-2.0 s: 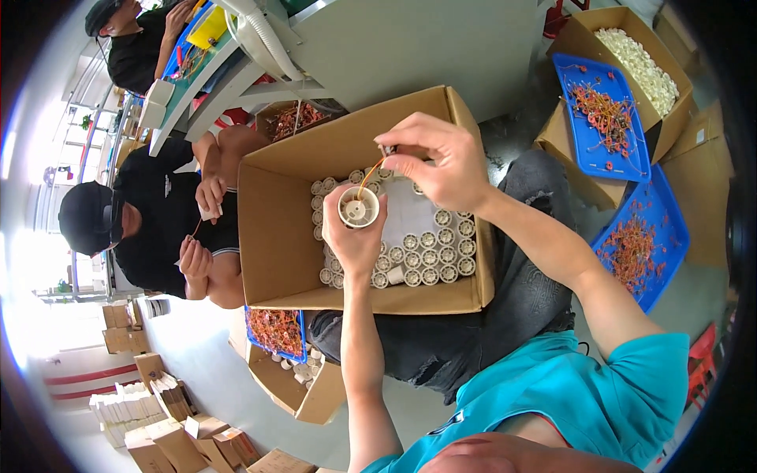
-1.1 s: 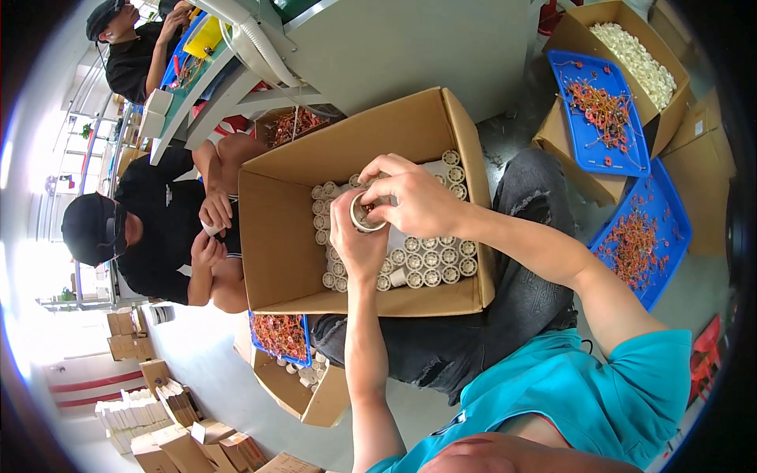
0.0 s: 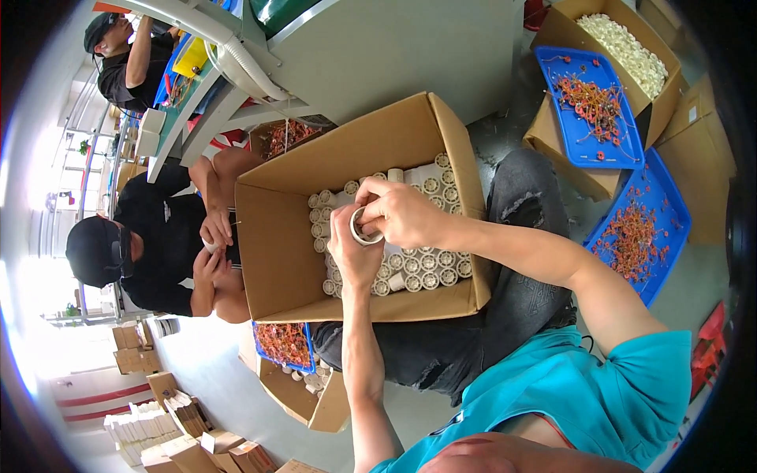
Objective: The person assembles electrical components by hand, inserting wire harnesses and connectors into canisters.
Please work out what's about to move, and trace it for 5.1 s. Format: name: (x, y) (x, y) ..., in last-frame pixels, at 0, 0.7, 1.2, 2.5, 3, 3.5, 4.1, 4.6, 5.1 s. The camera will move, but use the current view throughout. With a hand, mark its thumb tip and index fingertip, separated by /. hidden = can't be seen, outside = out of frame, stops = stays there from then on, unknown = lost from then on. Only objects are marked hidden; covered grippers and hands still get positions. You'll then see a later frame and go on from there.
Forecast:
white plastic canister: (367, 226) (364, 180) outside hidden outside outside outside hidden hidden
white plastic canister: hidden hidden hidden hidden hidden hidden (396, 182) (422, 344) (428, 333)
orange wire harness with connector: hidden hidden hidden hidden hidden hidden hidden (433, 312) (448, 294)
left hand: (377, 222)/(359, 205) (396, 212)/(334, 181) (363, 218)/(316, 200) (403, 403)/(407, 402) (404, 214)/(396, 192) (418, 215)/(406, 200) (403, 198)/(387, 179) (452, 338)/(426, 323) (456, 339)/(435, 319)
right hand: (368, 228)/(362, 225) (368, 190)/(360, 160) outside (584, 216)/(590, 193) (616, 128)/(617, 114) (589, 68)/(594, 75) (608, 89)/(604, 82) (454, 311)/(441, 303) (450, 302)/(438, 289)

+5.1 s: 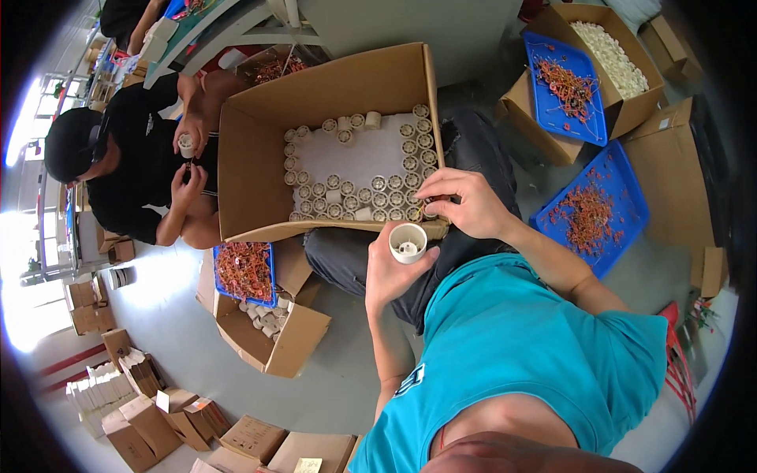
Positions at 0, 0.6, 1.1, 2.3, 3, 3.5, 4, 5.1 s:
white plastic canister: (407, 242) (383, 233) (393, 229) (417, 233) (453, 99) hidden hidden outside
orange wire harness with connector: (431, 201) (403, 221) (413, 216) hidden hidden hidden hidden hidden
left hand: (433, 249)/(414, 230) (405, 216)/(376, 208) (407, 218)/(382, 206) (421, 221)/(411, 209) (430, 169)/(390, 126) (351, 187)/(334, 179) (354, 182)/(339, 175) (336, 194)/(344, 170)
right hand: (432, 209)/(422, 195) (427, 218)/(416, 202) (418, 227)/(409, 212) (416, 240)/(410, 231) (452, 110)/(450, 85) outside outside (549, 55)/(542, 43)

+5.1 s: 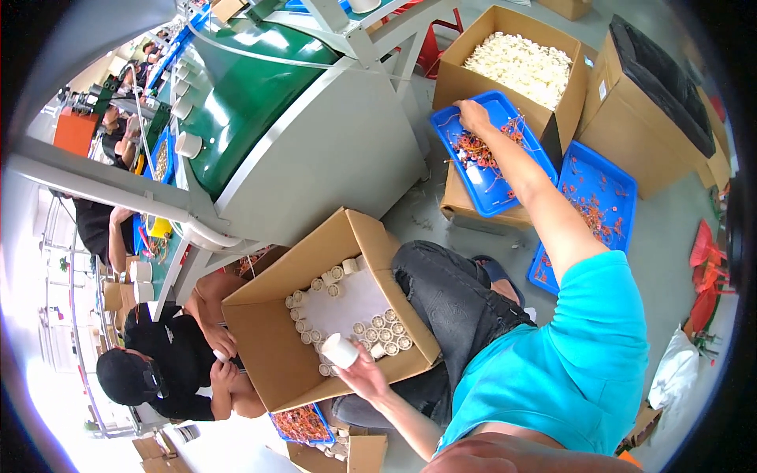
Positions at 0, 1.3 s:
white plastic canister: (339, 351) (375, 395)
left hand: (332, 369)/(332, 344) (400, 389)/(371, 382)
right hand: (465, 115)/(455, 105) (403, 338)/(390, 331)

